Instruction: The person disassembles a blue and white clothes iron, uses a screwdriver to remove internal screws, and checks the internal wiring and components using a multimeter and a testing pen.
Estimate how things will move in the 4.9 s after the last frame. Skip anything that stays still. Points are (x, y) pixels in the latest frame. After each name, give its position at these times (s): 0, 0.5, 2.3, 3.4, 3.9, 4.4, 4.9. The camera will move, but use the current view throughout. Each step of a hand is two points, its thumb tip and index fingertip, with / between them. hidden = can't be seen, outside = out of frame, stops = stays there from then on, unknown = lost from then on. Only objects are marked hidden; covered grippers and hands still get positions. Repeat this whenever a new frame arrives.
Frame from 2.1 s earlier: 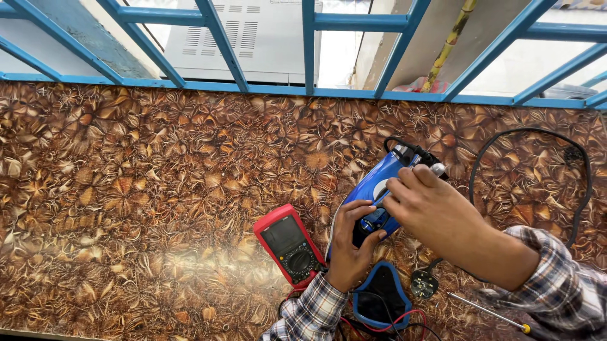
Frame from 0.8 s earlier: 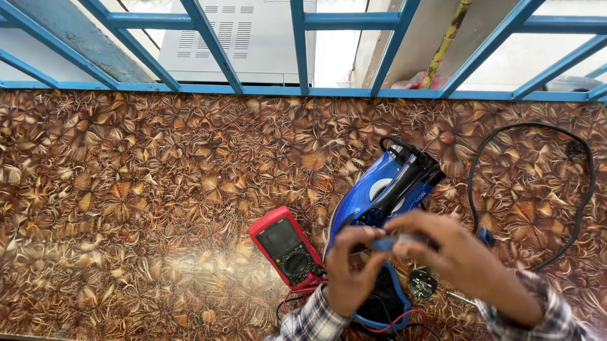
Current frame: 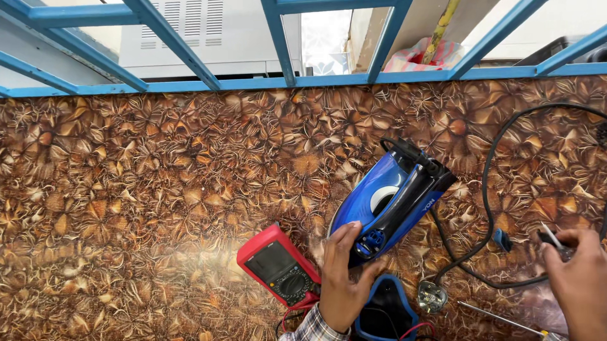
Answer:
blue clothes iron: (391, 204) (402, 212) (412, 260) (409, 262) (407, 264) stops
clear tester pen: (554, 239) (555, 237) (516, 265) stops
yellow and black screwdriver: (541, 333) (541, 333) (516, 296) (460, 304) (450, 300) (458, 300) (449, 299)
small blue and black iron button: (548, 238) (549, 240) (547, 250) stops
left hand: (382, 259)/(360, 224) (373, 261)/(371, 225) (387, 291)/(388, 247) stops
right hand: (551, 248)/(562, 237) (549, 250)/(559, 238) outside/(572, 300) outside/(510, 308) outside/(465, 327) outside/(497, 307) outside/(471, 311)

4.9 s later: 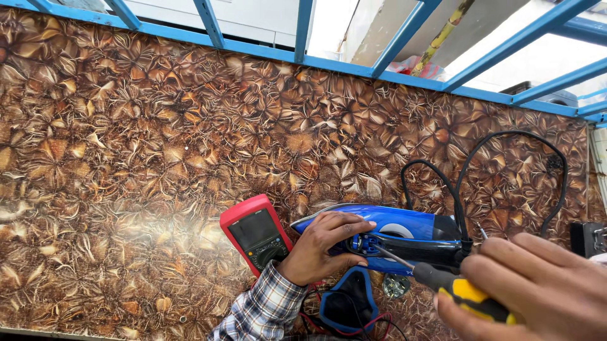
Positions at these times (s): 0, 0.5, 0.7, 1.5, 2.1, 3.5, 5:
blue clothes iron: (392, 239) (391, 240) (391, 240) (389, 246) (388, 250) (391, 253) (386, 248)
yellow and black screwdriver: (424, 274) (421, 278) (416, 282) (429, 262) (428, 272) (434, 277) (439, 271)
right hand: (448, 305)/(453, 277) (432, 313)/(449, 280) (435, 303)/(434, 307) (445, 305)/(445, 259) (475, 322)/(436, 292) (479, 315)/(437, 271) (509, 304)/(461, 274)

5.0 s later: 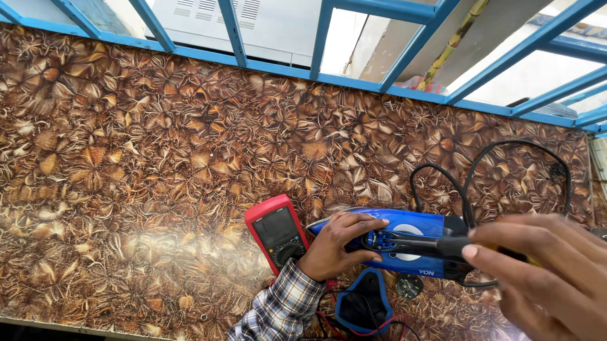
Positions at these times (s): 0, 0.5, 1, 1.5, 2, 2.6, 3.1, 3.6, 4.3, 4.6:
blue clothes iron: (398, 242) (398, 239) (400, 239) (403, 235) stops
yellow and black screwdriver: (448, 246) (454, 247) (467, 253) (448, 257) (446, 264) (451, 279) (451, 267) (459, 273) (457, 280) (452, 257)
right hand: (510, 272)/(466, 245) (515, 278)/(479, 258) (528, 301)/(506, 267) (471, 293)/(463, 278) (465, 298)/(464, 279) outside/(473, 294) (492, 304)/(482, 271) (505, 303)/(499, 272) (486, 313)/(507, 282) (471, 295)/(491, 268)

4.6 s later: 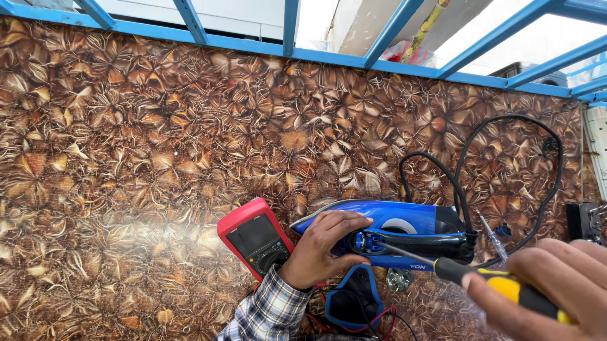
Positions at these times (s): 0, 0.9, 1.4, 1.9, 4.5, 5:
blue clothes iron: (394, 235) (391, 241) (388, 243) (389, 242) (405, 249) (411, 254)
yellow and black screwdriver: (446, 268) (437, 283) (440, 276) (443, 282) (587, 308) (533, 307)
right hand: (467, 312)/(489, 280) (461, 333)/(450, 303) (477, 334)/(461, 285) (478, 328)/(452, 295) outside (561, 333)/(566, 331)

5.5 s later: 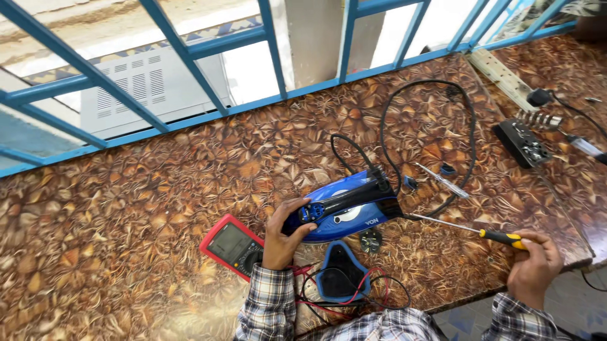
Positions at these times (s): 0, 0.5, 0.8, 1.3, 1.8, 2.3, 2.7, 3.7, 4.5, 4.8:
blue clothes iron: (341, 207) (343, 209) (345, 208) (346, 210) (347, 209) (347, 205) (345, 212) (364, 220) (359, 220) (364, 228)
clear tester pen: (444, 181) (444, 181) (444, 181) (444, 181) (444, 181) (444, 181) (445, 182) (419, 223) (395, 215) (391, 217)
yellow and black screwdriver: (486, 234) (478, 231) (478, 231) (482, 233) (515, 238) stops
left hand: (315, 223)/(308, 200) (307, 208)/(309, 205) (364, 214)/(349, 189) (371, 207)/(356, 191) (368, 208)/(363, 186) (370, 207)/(364, 187) (409, 202)/(375, 184) (351, 175)/(340, 191) (351, 173)/(329, 196) (346, 173)/(338, 195)
right hand: (524, 241)/(524, 237) (515, 245)/(509, 235) (507, 241)/(503, 234) (495, 228)/(492, 224) (373, 184)/(376, 181) (374, 184)/(386, 186) (446, 183)/(454, 173) (418, 234)/(418, 219) (400, 236)/(403, 214) (394, 235)/(403, 217)

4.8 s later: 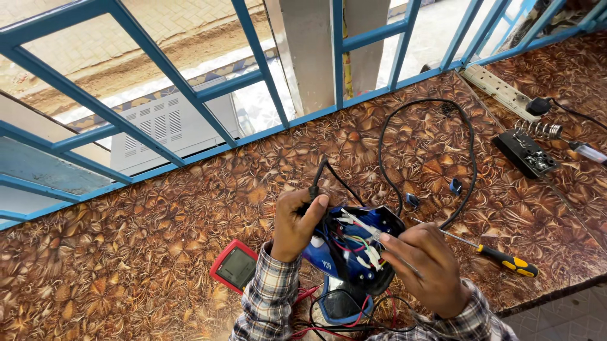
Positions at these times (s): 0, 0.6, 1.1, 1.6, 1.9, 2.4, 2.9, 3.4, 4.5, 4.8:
blue clothes iron: (349, 246) (346, 251) (343, 253) (345, 256) (329, 271) (293, 275) (297, 278) (300, 280) (321, 287) (325, 288)
clear tester pen: (377, 235) (397, 236) (393, 232) (394, 202) (385, 186) (341, 236) (338, 230) (337, 217) (350, 275) (349, 273)
left hand: (328, 196)/(325, 216) (313, 189)/(333, 200) (311, 187)/(331, 201) (315, 190)/(331, 204) (304, 203)/(322, 219) (266, 223)/(291, 242) (278, 227)/(300, 247) (281, 224)/(304, 247) (312, 213)/(330, 235) (317, 214)/(333, 235)
right hand: (383, 253)/(387, 235) (386, 241)/(393, 229) (384, 237)/(388, 223) (385, 205)/(383, 203) (385, 185)/(383, 185) (338, 240)/(338, 236) (334, 232)/(334, 232) (331, 225)/(332, 225) (343, 281)/(337, 274) (343, 279)/(337, 272)

